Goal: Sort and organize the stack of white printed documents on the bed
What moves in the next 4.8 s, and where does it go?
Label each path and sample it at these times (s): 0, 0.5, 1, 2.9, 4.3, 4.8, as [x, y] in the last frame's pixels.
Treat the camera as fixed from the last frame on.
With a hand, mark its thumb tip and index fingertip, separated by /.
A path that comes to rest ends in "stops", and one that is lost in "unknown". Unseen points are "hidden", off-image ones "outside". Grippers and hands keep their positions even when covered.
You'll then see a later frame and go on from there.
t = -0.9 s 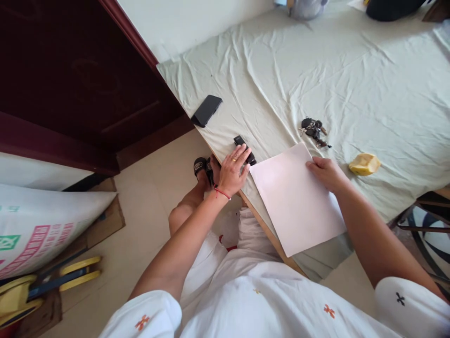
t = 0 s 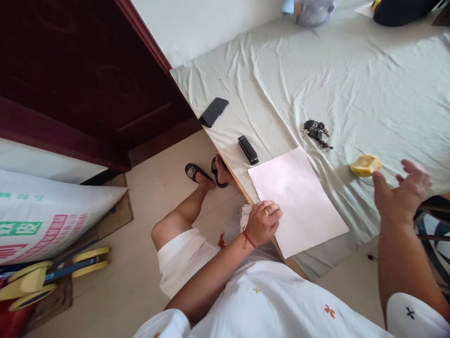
stack of white documents: [298, 201] [299, 203] [308, 199] [312, 199] [313, 195] [314, 194]
partly eaten yellow pear: [366, 165] [364, 165] [379, 179] hidden hidden hidden
left hand: [276, 218]/[284, 215] [281, 221]/[277, 198] [298, 205]/[297, 189] unknown

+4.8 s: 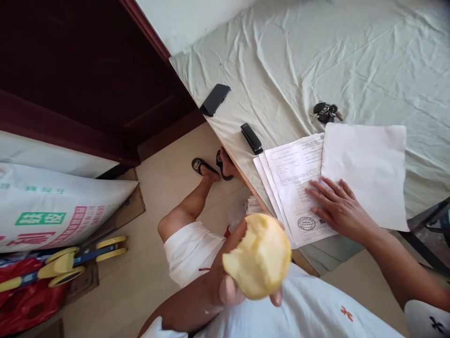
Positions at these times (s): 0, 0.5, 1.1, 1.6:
stack of white documents: [325, 184] [330, 184] [320, 189] [318, 193]
right hand: [314, 207]/[306, 189] [323, 200]/[322, 177] [361, 174]/[398, 159] [352, 174]/[360, 168]

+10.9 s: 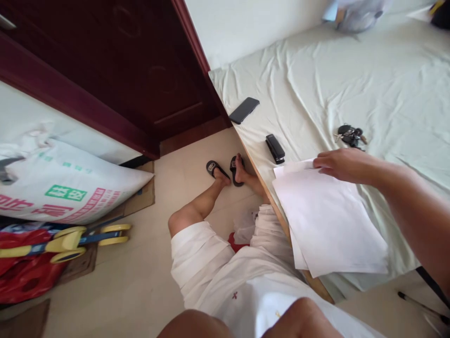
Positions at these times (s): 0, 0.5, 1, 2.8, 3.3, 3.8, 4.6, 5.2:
stack of white documents: [328, 219] [326, 213] [327, 206] [327, 206] [327, 206] [327, 206] [321, 212] [324, 210]
partly eaten yellow pear: hidden hidden [311, 259] [421, 203] stops
right hand: [321, 168]/[317, 171] [321, 170]/[312, 158] [371, 334]/[324, 229] [423, 222]/[409, 181] [206, 273]/[214, 205] [225, 241]/[216, 207] [333, 190]/[344, 189] [347, 190]/[353, 196]

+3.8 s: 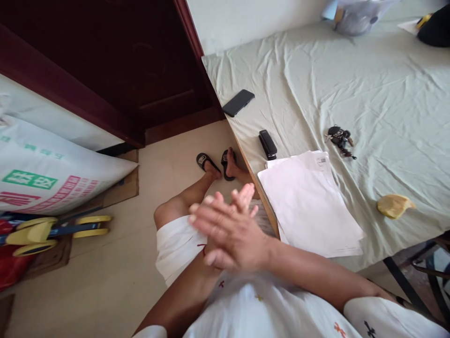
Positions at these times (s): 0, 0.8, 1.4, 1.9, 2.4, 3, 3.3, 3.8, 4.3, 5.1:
left hand: [235, 206]/[256, 186] [265, 214]/[280, 206] [275, 208]/[284, 202] [291, 203]/[299, 192] [284, 198]/[291, 190] [284, 199]/[291, 193] stops
right hand: [212, 235]/[204, 201] [319, 189]/[328, 188] [331, 189]/[336, 195] [336, 187]/[342, 196] [333, 189]/[340, 198] [332, 189]/[338, 198] [333, 189]/[338, 197] [323, 174]/[325, 173] [294, 166]/[292, 163] [296, 161]/[295, 162]

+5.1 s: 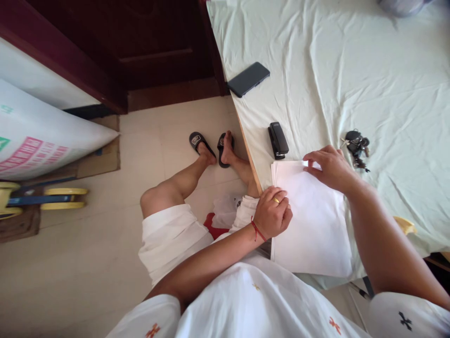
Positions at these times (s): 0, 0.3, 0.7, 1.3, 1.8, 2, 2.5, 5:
stack of white documents: [311, 219] [313, 216] [312, 219] [283, 220] [263, 211] [263, 211] [256, 216] [265, 215]
left hand: [288, 206]/[292, 203] [288, 206]/[291, 203] [288, 206]/[292, 206] [253, 202]/[254, 192] [231, 199]/[237, 191] [231, 196]/[236, 189] [221, 176]/[226, 160] [242, 179]/[246, 174]
right hand: [306, 166]/[304, 166] [301, 162]/[299, 165] [299, 172]/[300, 170] [268, 171]/[268, 172] [296, 188]/[293, 172] [289, 195]/[288, 180] [276, 196]/[274, 191] unknown

